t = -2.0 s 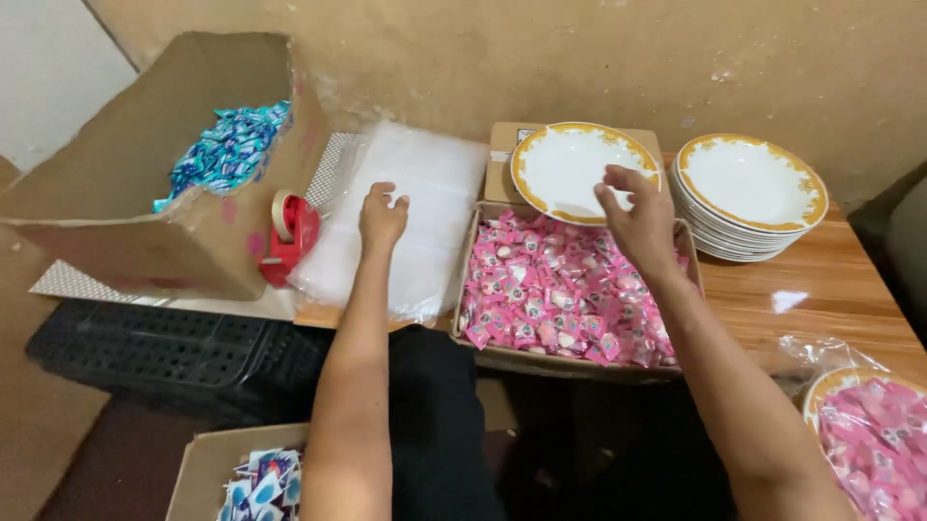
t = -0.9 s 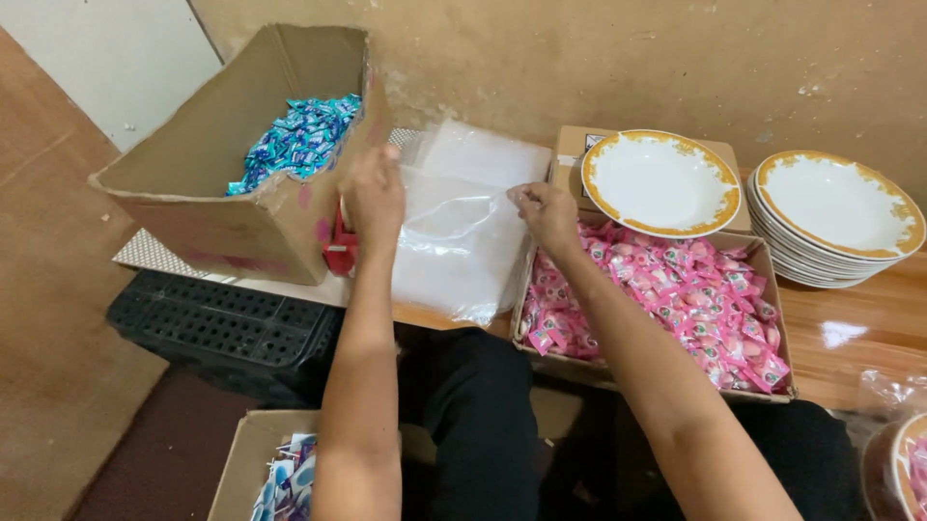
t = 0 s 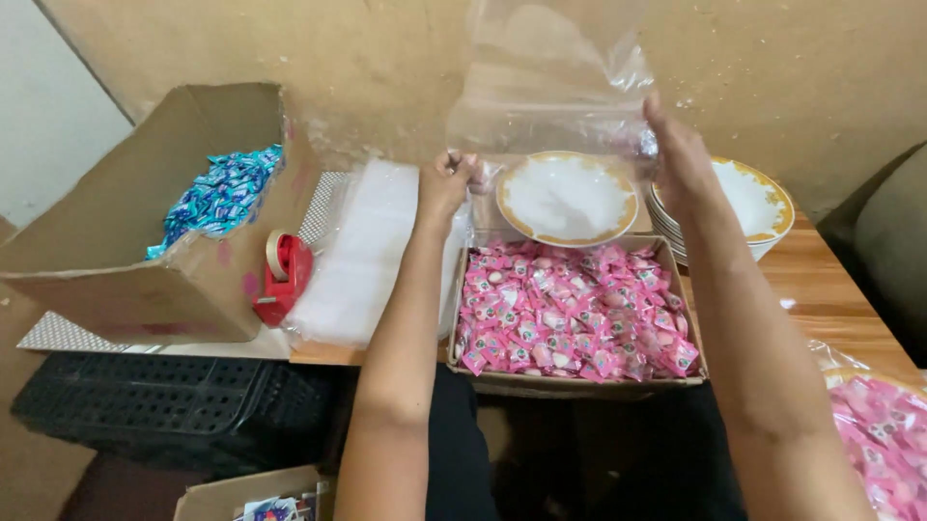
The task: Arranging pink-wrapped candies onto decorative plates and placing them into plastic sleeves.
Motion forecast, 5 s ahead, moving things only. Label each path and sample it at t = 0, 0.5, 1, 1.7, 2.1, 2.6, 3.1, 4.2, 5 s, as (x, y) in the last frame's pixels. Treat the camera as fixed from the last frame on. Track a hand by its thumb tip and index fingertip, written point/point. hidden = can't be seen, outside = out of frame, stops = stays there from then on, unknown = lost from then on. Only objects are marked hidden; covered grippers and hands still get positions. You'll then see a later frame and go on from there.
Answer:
clear plastic sleeve: (553, 116) (567, 202) (563, 204) (568, 203) (571, 202) (569, 200) (572, 201) (539, 179) (548, 187)
white plate with gold rim: (566, 198) (566, 198) (566, 198) (566, 198) (566, 198) (566, 198) (566, 198) (626, 232) (616, 267)
left hand: (475, 155)/(471, 166) (528, 229)/(482, 185) (507, 226)/(514, 217) (504, 224)/(514, 219) (523, 242)/(510, 215) (493, 224)/(485, 216) (498, 238)/(519, 234) (505, 217)/(507, 188) (528, 237)/(536, 213)
right hand: (646, 98)/(620, 111) (630, 213)/(661, 194) (603, 282)/(620, 212) (638, 231)/(640, 222) (613, 270)/(640, 200) (666, 226)/(668, 232) (664, 224)/(647, 217) (703, 232)/(714, 223) (687, 231)/(687, 190)

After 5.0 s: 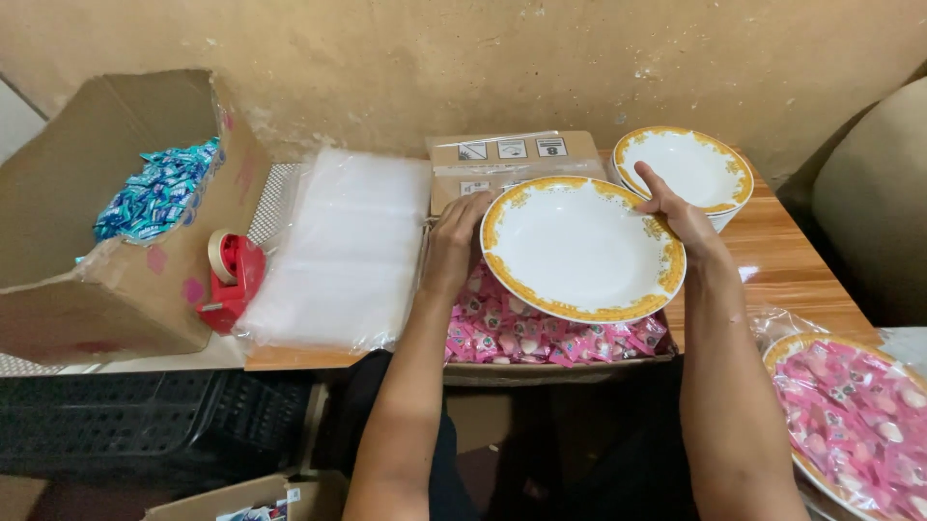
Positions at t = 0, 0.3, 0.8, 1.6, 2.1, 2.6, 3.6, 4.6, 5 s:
clear plastic sleeve: (504, 168) (506, 164) (504, 138) (508, 119) stops
white plate with gold rim: (582, 247) (570, 240) (543, 199) (523, 176) stops
pink-wrapped candy: hidden hidden hidden hidden hidden (454, 234) (508, 193) stops
pink-wrapped candy: hidden hidden hidden hidden hidden (577, 246) (529, 200) stops
left hand: (487, 223)/(492, 197) (485, 221)/(486, 198) (470, 203)/(468, 185) (467, 202)/(447, 163) (446, 227)/(452, 226) (453, 243)/(457, 236) (473, 264)/(481, 255) (460, 217)/(472, 200) (461, 222)/(473, 207)
right hand: (651, 206)/(650, 163) (628, 206)/(610, 178) (612, 201)/(618, 174) (577, 195)/(595, 170) (590, 240)/(576, 233) (578, 256)/(569, 247) (573, 258)/(576, 249) (505, 207)/(507, 203) (495, 192)/(496, 168)

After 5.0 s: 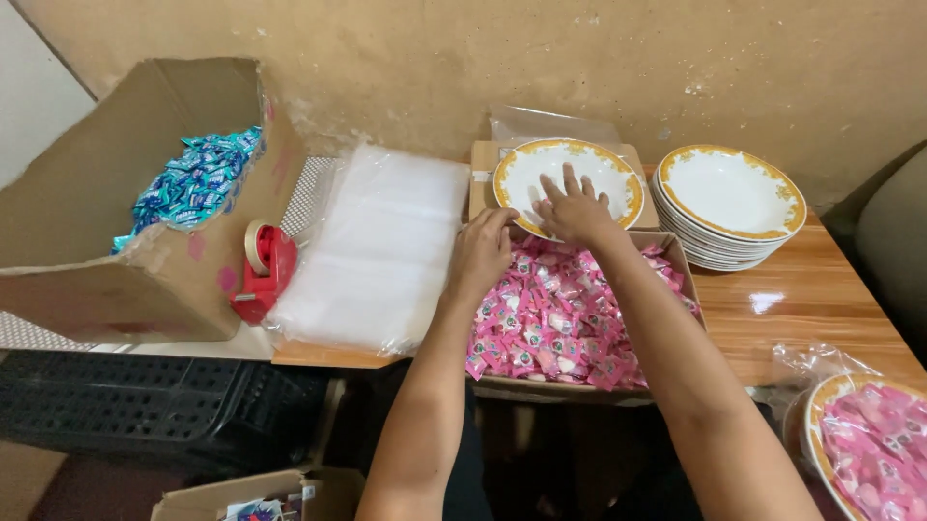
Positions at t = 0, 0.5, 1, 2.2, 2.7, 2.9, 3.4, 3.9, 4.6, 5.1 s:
left hand: (506, 234)/(520, 219) (525, 265)/(531, 248) (526, 271)/(525, 264) (498, 268)/(509, 258) (523, 223)/(541, 195) (516, 231)/(533, 208) (519, 239)/(534, 219) (516, 245)/(527, 232) stops
right hand: (540, 204)/(541, 179) (628, 226)/(617, 223) (618, 274)/(621, 270) (619, 286)/(610, 268) (568, 216)/(556, 191) (549, 217)/(548, 210) (542, 206)/(536, 184) (612, 189)/(593, 182) (560, 230)/(553, 217) (563, 197)/(573, 165)

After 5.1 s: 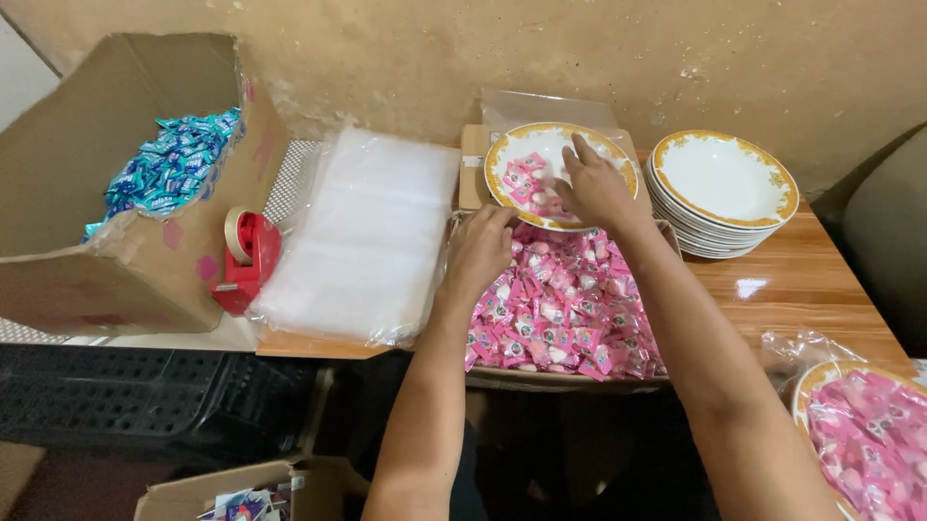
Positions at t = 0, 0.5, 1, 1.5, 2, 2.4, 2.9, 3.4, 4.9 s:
pink-wrapped candy: hidden hidden hidden hidden hidden hidden (529, 255) (542, 189) (546, 199)
pink-wrapped candy: hidden hidden hidden hidden (620, 262) (628, 257) (627, 262) (614, 193) (615, 187)
left hand: (507, 235)/(518, 219) (506, 237)/(516, 222) (517, 259)/(518, 236) (518, 263)/(525, 249) (521, 260)/(524, 255) (503, 264)/(502, 250) (537, 265)/(542, 257) (541, 193)/(542, 161) (510, 227)/(517, 224)
right hand: (555, 183)/(565, 150) (524, 197)/(524, 194) (614, 264)/(607, 254) (609, 273)/(607, 262) (618, 268)/(609, 248) (627, 265)/(618, 246) (626, 267)/(619, 249) (618, 187)/(625, 153) (612, 285)/(603, 265)

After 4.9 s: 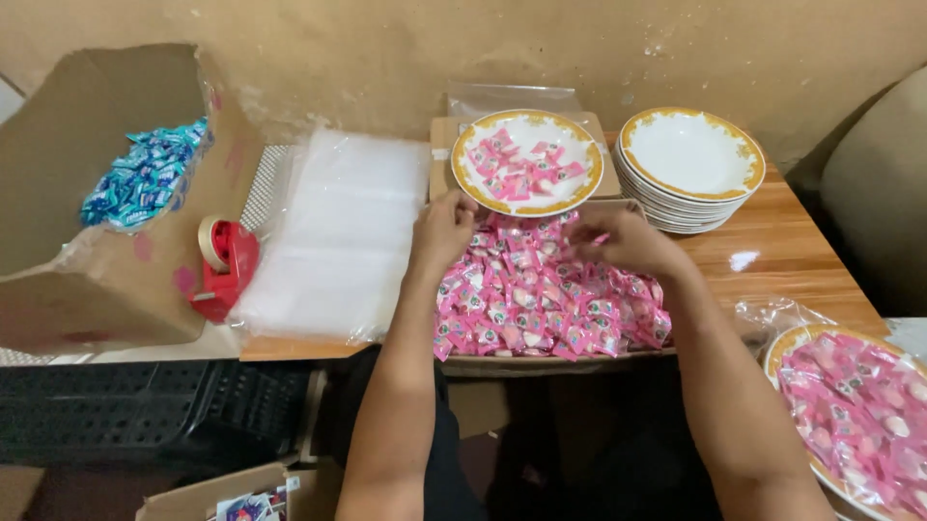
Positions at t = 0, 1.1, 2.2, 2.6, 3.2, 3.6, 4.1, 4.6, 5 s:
left hand: (470, 216)/(477, 212) (472, 202)/(475, 195) (469, 208)/(476, 203) (471, 238)/(475, 218) (444, 213)/(446, 209) (453, 208)/(454, 214) (461, 248)/(466, 243) (454, 216)/(462, 206) (484, 187)/(497, 159)
right hand: (571, 265)/(562, 246) (588, 196)/(579, 188) (586, 212)/(582, 203) (568, 236)/(568, 228) (603, 208)/(584, 190) (590, 196)/(582, 198) (582, 246)/(579, 233) (587, 225)/(580, 205) (520, 189)/(508, 171)

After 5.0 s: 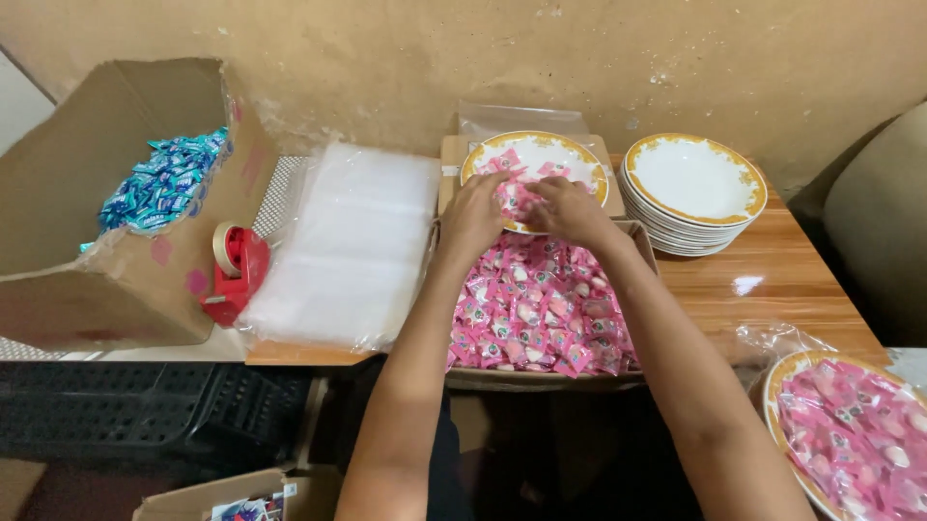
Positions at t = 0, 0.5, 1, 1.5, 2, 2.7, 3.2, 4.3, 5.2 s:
left hand: (498, 204)/(512, 179) (487, 242)/(496, 229) (473, 248)/(484, 234) (474, 262)/(481, 256) (465, 214)/(469, 206) (490, 271)/(487, 257) (475, 251)/(477, 245) (487, 263)/(492, 258) (487, 283)/(487, 270)
right hand: (532, 208)/(521, 190) (505, 206)/(507, 193) (567, 192)/(563, 192) (580, 254)/(581, 244) (591, 239)/(584, 230) (567, 281)/(566, 272) (591, 265)/(588, 260) (514, 208)/(514, 198) (581, 273)/(572, 260)

